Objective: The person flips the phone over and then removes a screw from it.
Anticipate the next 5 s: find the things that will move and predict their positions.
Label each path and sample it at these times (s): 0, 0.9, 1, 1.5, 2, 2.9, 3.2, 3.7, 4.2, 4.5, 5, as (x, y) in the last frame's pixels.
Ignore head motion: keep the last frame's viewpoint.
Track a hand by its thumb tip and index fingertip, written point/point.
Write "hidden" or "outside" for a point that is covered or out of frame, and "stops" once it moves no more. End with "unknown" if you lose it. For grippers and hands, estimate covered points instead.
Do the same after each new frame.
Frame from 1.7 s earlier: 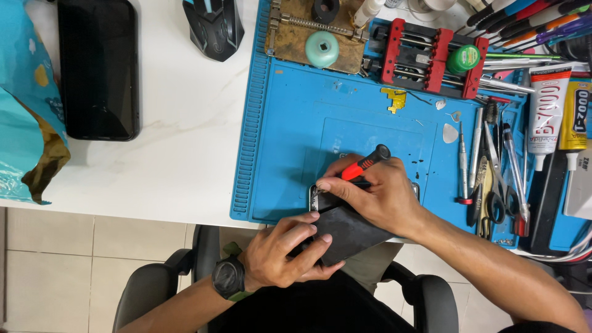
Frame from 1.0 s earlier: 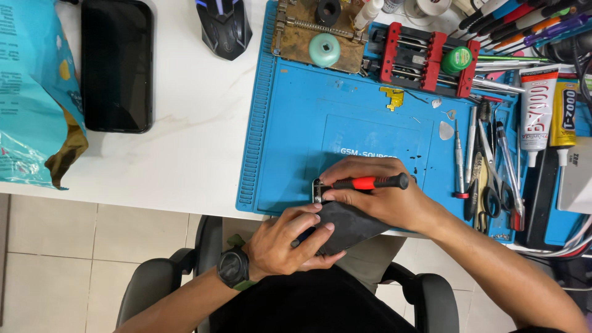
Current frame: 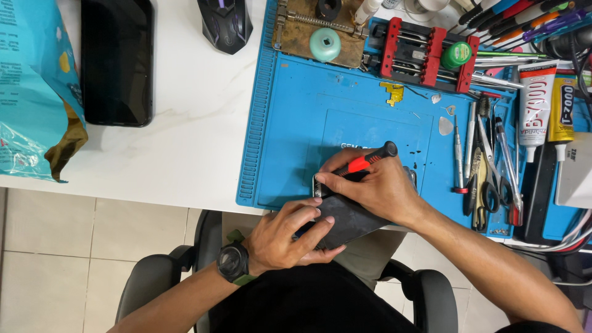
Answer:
right hand: (321, 175)/(327, 179) (320, 169)/(328, 169) (318, 170)/(327, 168) (319, 174)/(323, 171) (319, 178)/(323, 175) (320, 170)/(330, 171) (315, 172)/(323, 174) (315, 169)/(322, 171) (318, 163)/(327, 168) (314, 165)/(328, 166) (321, 166)/(332, 170)

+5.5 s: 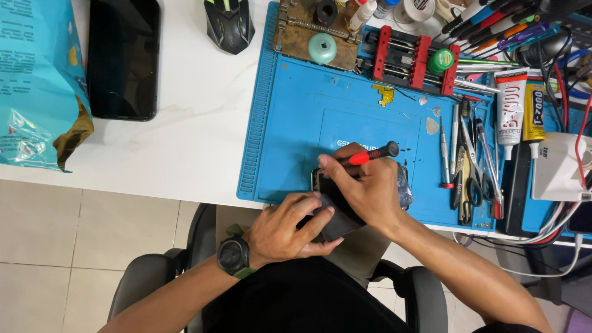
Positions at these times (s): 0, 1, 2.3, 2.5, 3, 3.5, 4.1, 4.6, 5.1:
red and black screwdriver: (359, 158) (383, 148) (428, 152) (432, 148) (380, 166) (370, 164) (369, 160) stops
right hand: (320, 159)/(330, 164) (360, 137)/(345, 138) (414, 154)/(420, 148) (417, 157)/(419, 148) (345, 168)/(336, 163) (335, 170)/(332, 172) (334, 163)/(333, 174) (335, 159)/(330, 157) (334, 160)/(327, 163)

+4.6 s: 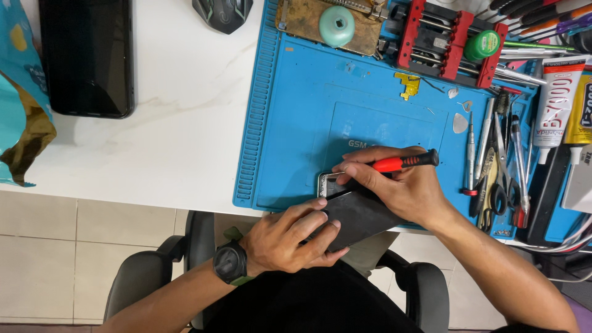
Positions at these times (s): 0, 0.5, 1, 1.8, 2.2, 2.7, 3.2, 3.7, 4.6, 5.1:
red and black screwdriver: (388, 165) (385, 168) (387, 171) (384, 178) (386, 179) (384, 183) (395, 180) (395, 183) (409, 183) (391, 182)
right hand: (347, 168)/(340, 162) (345, 170)/(337, 169) (345, 171)/(340, 184) (342, 173)/(337, 175) (348, 168)/(344, 172) (345, 169)/(340, 171) (355, 165)/(348, 169) (356, 169)/(350, 175) (371, 166)/(363, 174) (350, 171)/(347, 174)

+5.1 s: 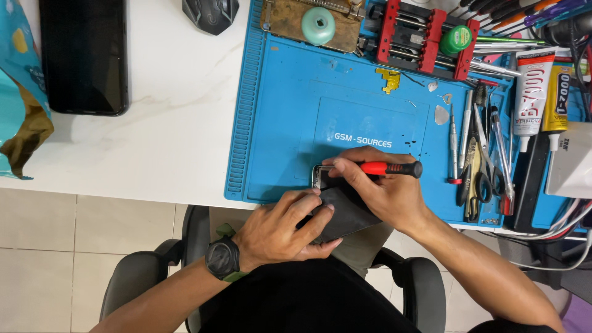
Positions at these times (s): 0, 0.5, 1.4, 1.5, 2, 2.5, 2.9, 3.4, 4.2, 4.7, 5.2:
red and black screwdriver: (374, 168) (382, 160) (379, 169) (382, 171) (345, 174) (388, 152) (362, 176) (342, 180) (348, 173) (365, 161) (376, 162)
right hand: (335, 160)/(332, 164) (343, 153)/(340, 160) (343, 158)/(341, 163) (343, 159)/(341, 166) (320, 173)/(318, 166) (368, 149)/(365, 147) (334, 169)/(334, 159) (331, 174)/(334, 168) (329, 170)/(332, 170) (334, 159)/(339, 158) (343, 159)/(344, 152)

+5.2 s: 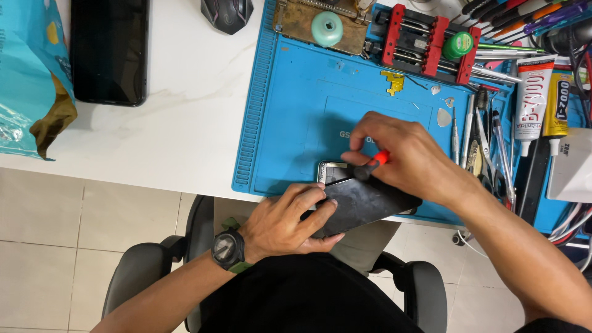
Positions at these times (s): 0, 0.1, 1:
red and black screwdriver: (380, 159) (405, 154) (394, 156)
right hand: (347, 155)/(349, 148) (377, 149)/(378, 149) (358, 150)/(348, 157)

